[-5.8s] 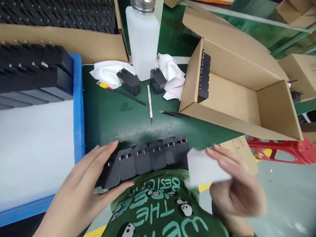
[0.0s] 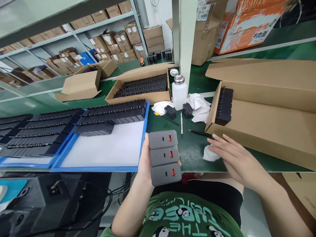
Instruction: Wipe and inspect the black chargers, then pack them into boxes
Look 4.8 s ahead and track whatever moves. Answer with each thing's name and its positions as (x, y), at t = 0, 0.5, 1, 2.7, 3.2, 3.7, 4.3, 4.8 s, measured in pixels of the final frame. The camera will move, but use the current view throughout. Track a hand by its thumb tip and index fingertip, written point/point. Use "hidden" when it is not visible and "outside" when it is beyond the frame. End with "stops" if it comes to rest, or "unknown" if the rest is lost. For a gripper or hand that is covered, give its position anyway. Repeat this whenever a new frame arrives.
set of three black chargers: (164, 157) (171, 155) hidden (242, 97) (242, 97) (242, 97) (242, 97) hidden
set of three black chargers: hidden hidden (164, 164) (162, 147) (195, 122) (269, 106) hidden hidden
row of six black chargers: (95, 128) (95, 128) (95, 128) (95, 128) (95, 128) (95, 128) (95, 128) (73, 132)
left hand: (151, 132)/(173, 139) (160, 132)/(181, 141) (179, 137)/(189, 124) (141, 126)/(170, 131) (186, 128)/(193, 122) (227, 116)/(213, 106) (230, 130)/(221, 128) (78, 119)/(77, 118)
right hand: (223, 155)/(208, 144) (203, 199)/(219, 139) (191, 159)/(177, 132) (176, 191)/(167, 140) (186, 167)/(190, 118) (258, 123)/(261, 90) unknown

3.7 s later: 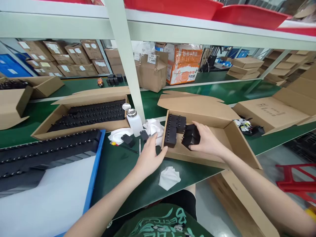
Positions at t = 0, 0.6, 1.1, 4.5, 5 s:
row of six black chargers: (20, 183) (20, 183) outside (138, 190) (138, 190)
left hand: (168, 146)/(162, 135) (174, 155)/(170, 153) outside unknown

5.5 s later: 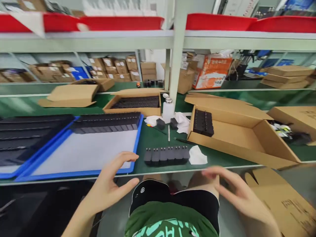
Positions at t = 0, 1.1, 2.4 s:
white wiping cloth: (197, 156) (168, 100) (169, 97)
left hand: (133, 177)/(137, 161) (154, 131)/(155, 125) (170, 108)/(165, 104)

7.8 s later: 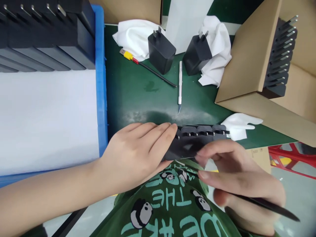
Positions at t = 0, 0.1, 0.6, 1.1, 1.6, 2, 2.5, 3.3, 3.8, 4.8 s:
black tweezers: (242, 195) (239, 190) (240, 186) (239, 186) (240, 186) (240, 186) (251, 181) (246, 183) (243, 181) (292, 164)
right hand: (209, 183)/(194, 164) (207, 184)/(196, 167) (203, 169)/(200, 175) (203, 170)/(199, 176) (203, 172)/(202, 176) (202, 171)/(200, 175) (220, 171)/(230, 178) (218, 178)/(213, 187) (211, 173)/(216, 176) (259, 152)/(282, 150)

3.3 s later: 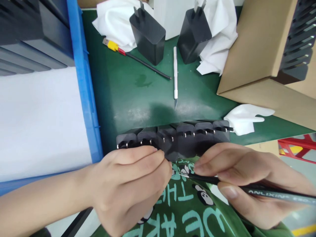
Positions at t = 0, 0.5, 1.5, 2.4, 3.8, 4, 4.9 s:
row of six black chargers: (174, 140) (174, 140) (174, 140) (183, 140) (186, 140) (176, 142) (176, 142)
black tweezers: (252, 190) (248, 189) outside (273, 180) (291, 177) outside outside
left hand: (164, 183)/(169, 168) (160, 181)/(164, 175) unknown
right hand: (217, 186)/(212, 194) (210, 178)/(214, 185) (268, 149)/(298, 149) (225, 171)/(236, 178) (256, 174)/(266, 179) outside (302, 185)/(298, 182)

